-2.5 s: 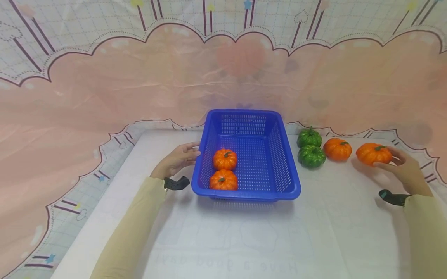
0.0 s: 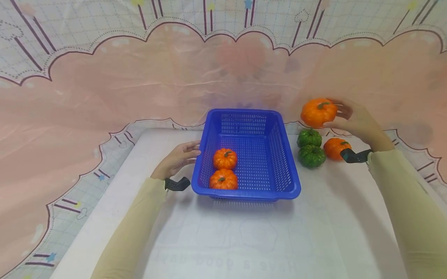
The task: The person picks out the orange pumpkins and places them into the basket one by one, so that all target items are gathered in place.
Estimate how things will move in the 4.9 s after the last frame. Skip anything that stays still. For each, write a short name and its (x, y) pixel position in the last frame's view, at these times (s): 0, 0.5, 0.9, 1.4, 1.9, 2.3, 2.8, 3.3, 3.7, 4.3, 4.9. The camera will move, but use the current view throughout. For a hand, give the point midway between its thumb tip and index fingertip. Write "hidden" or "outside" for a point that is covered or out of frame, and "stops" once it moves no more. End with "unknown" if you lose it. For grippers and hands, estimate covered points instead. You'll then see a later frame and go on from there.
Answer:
orange pumpkin: (318, 112) (302, 110) (290, 115) (276, 129) (266, 142) (261, 150) (257, 158) (255, 166) (254, 171) (252, 176) (252, 177)
right hand: (319, 110) (302, 107) (288, 113) (274, 126) (263, 139) (258, 146) (253, 154) (250, 162) (249, 167) (247, 172) (247, 172)

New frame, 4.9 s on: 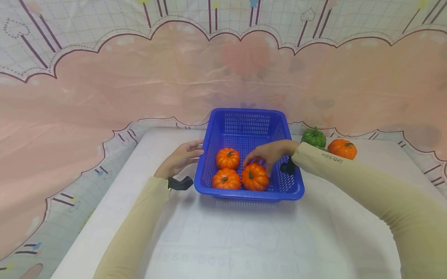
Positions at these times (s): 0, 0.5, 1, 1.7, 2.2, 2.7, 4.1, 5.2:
right hand: (249, 172) (250, 170) (251, 171) (250, 174) (250, 176) (251, 176) (255, 164) (259, 145)

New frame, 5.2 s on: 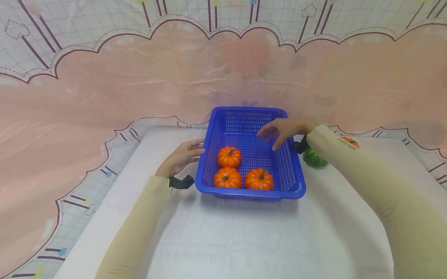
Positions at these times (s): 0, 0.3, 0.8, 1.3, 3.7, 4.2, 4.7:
right hand: (260, 143) (262, 136) (269, 128) (275, 124) unknown

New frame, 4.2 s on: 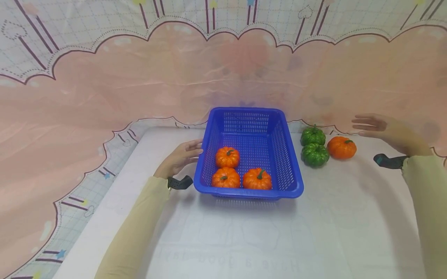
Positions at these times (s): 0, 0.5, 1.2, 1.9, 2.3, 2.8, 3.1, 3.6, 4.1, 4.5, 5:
right hand: (352, 125) (354, 124) (349, 130) (345, 134) (342, 137) (341, 140) (341, 141) (341, 144) stops

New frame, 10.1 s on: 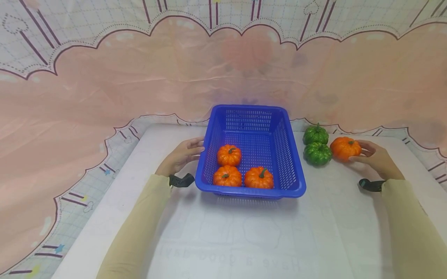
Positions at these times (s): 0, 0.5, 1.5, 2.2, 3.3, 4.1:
orange pumpkin: (346, 149) (347, 144) (347, 134) (340, 127) (318, 118) (300, 115)
right hand: (346, 149) (348, 145) (347, 133) (341, 126) (319, 116) (299, 112)

